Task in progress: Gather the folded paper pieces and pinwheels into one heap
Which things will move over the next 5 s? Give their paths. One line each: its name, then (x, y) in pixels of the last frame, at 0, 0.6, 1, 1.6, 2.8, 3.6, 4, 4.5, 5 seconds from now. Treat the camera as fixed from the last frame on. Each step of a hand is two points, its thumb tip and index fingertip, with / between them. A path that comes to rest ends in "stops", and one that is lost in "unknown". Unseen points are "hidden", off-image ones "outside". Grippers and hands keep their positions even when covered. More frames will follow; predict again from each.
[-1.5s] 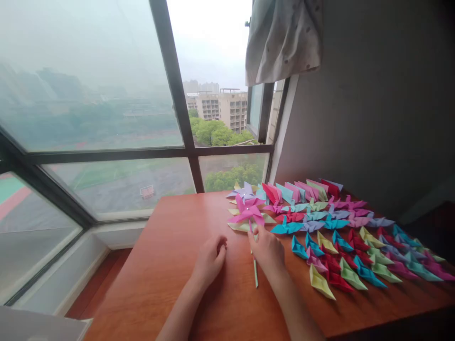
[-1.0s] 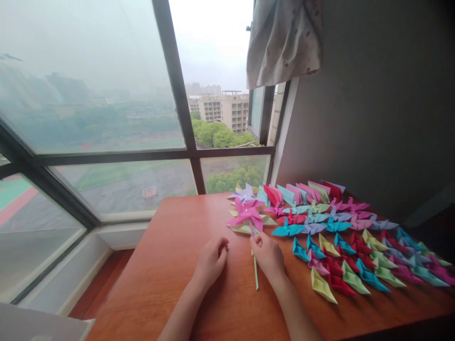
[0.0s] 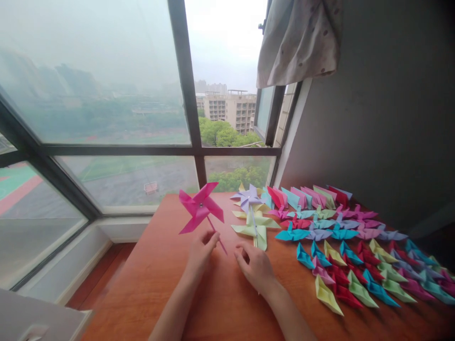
pink paper pinwheel: (200, 207) (173, 197) stops
lavender paper pinwheel: (248, 198) (248, 198) (248, 198) (248, 195) (158, 196) (172, 211) stops
light green paper pinwheel: (255, 226) (255, 226) (255, 226) (255, 226) (255, 226) (255, 226) (254, 224) (232, 204) (203, 187)
left hand: (220, 233)/(219, 238) (178, 214)/(175, 220) (199, 222)/(199, 224) (210, 230)/(212, 232) (174, 224)/(170, 234) (198, 232)/(192, 242) (214, 243)/(214, 246) (228, 252)/(230, 254) (213, 227)/(211, 230)
right hand: (237, 251)/(235, 248) (250, 242)/(246, 240) (256, 228)/(257, 226) (256, 226)/(257, 231) (248, 228)/(247, 231) (255, 245)/(260, 248) (259, 247)/(261, 254) (236, 225)/(237, 231) (242, 226)/(245, 230)

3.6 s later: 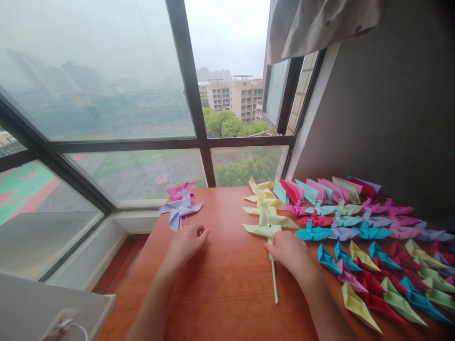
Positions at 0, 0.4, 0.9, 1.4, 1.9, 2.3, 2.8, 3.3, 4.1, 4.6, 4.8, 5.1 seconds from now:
lavender paper pinwheel: (181, 208) (181, 208) (181, 208) (181, 208) (181, 208) (171, 217) (158, 239) (157, 236) stops
light green paper pinwheel: (269, 224) (271, 226) (246, 202) (212, 183) (221, 191) stops
yellow paper pinwheel: (266, 203) (266, 203) (266, 203) (266, 203) (269, 212) (268, 214) (257, 216) (232, 211) (196, 193) stops
left hand: (208, 231)/(202, 242) (225, 243)/(226, 246) (241, 255)/(243, 256) (223, 226)/(221, 229) (195, 222)/(190, 228) (177, 244)/(173, 250) (178, 263)/(172, 280) (171, 261)/(167, 275) (173, 264)/(168, 281) stops
right hand: (270, 244)/(275, 248) (275, 247)/(277, 255) (248, 224)/(250, 231) (255, 225)/(259, 229) (270, 241)/(274, 245) (272, 244)/(274, 246) (270, 247)/(270, 250) (247, 248)/(246, 251) (229, 214)/(233, 213) (262, 220)/(262, 219) (261, 221)/(262, 222) (259, 219)/(258, 221)

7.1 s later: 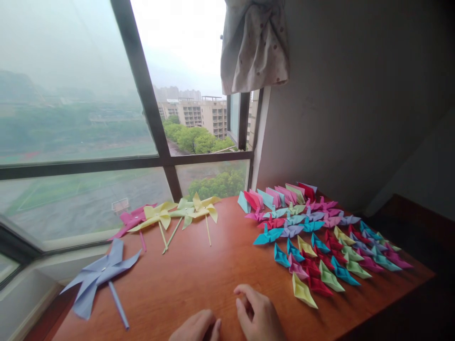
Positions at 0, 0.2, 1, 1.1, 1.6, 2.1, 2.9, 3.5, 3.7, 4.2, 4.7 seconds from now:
bunch of colorful paper boats: (318, 272) (318, 272) (318, 272) (318, 272) (316, 273) (310, 275) (302, 281) (296, 286) (291, 290) (268, 291) (206, 258)
right hand: (239, 301)/(234, 297) (240, 300)/(234, 297) (301, 296)/(294, 279) (328, 277)/(321, 264) (318, 254)/(318, 242) (310, 260)/(308, 252) (341, 266)/(332, 253) (303, 263)/(297, 254) (297, 268)/(289, 258) (276, 273)/(267, 262) (214, 244)/(211, 238)

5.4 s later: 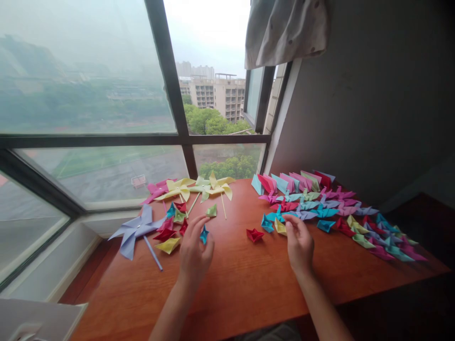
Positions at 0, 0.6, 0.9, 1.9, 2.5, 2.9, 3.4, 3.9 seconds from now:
small bunch of red, blue and yellow paper boats: (268, 227) (269, 227) (266, 229) (187, 209) stops
lavender paper crane: (306, 215) (306, 215) (306, 215) (306, 215) (306, 215) (306, 215) (306, 215) (298, 210)
left hand: (209, 233)/(210, 219) (266, 249)/(266, 224) (265, 242)/(273, 229) (201, 217)/(201, 209) (267, 254)/(275, 245) (283, 244)/(285, 223) (293, 224)/(289, 206) (285, 224)/(285, 208)
right hand: (287, 223)/(284, 218) (281, 229)/(277, 222) (273, 235)/(269, 227) (223, 206)/(218, 199) (307, 250)/(302, 241) (312, 223)/(310, 212) (292, 199)/(292, 193) (291, 196)/(294, 192)

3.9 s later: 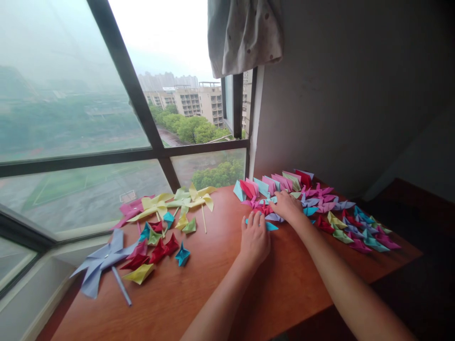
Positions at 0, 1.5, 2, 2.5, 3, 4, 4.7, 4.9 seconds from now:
teal paper crane: (260, 224) (147, 228) (137, 229) stops
bunch of red and pale blue paper cranes: (267, 206) (167, 202) (176, 213) stops
lavender paper crane: (274, 217) hidden (237, 251) (241, 251) (247, 254) (141, 235) stops
pink paper crane: (251, 203) (251, 203) (251, 203) (252, 206) (243, 210) (184, 203) stops
left hand: (267, 232)/(265, 214) (150, 230)/(149, 214) (172, 237)/(172, 225) (240, 267)/(239, 243) (229, 258)/(239, 258) (161, 250)/(164, 241) (236, 238)/(241, 230) (259, 255)/(268, 242)
right hand: (271, 201)/(275, 196) (166, 203)/(171, 196) (228, 211)/(224, 207) (261, 207)/(260, 201) (250, 211)/(250, 208) (245, 231)/(242, 225) (265, 238)/(260, 233) (320, 232)/(316, 225)

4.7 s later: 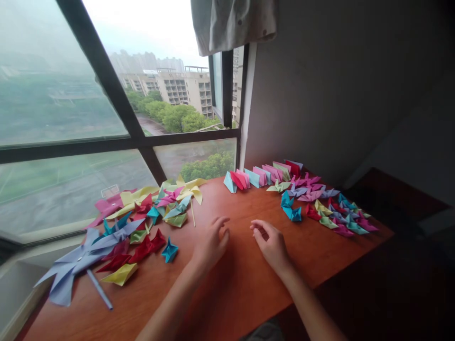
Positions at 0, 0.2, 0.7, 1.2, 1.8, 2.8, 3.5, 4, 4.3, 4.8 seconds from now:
bunch of colorful paper boats: (321, 215) (321, 215) (322, 213) (309, 214) (307, 217) (286, 230) (143, 267) stops
left hand: (227, 230)/(232, 222) (250, 246)/(259, 233) (288, 246)/(286, 221) (301, 243)/(296, 219) (307, 246)/(301, 225) (289, 249)/(282, 220) (152, 271)/(136, 257) (158, 282)/(158, 269) (246, 245)/(244, 222) (296, 222)/(285, 197)
right hand: (256, 229)/(251, 224) (309, 220)/(306, 214) (331, 214)/(327, 206) (315, 219)/(312, 209) (309, 217)/(306, 211) (290, 226)/(287, 219) (157, 256)/(158, 243) (240, 239)/(240, 226) (296, 221)/(298, 212) (305, 196)/(309, 189)

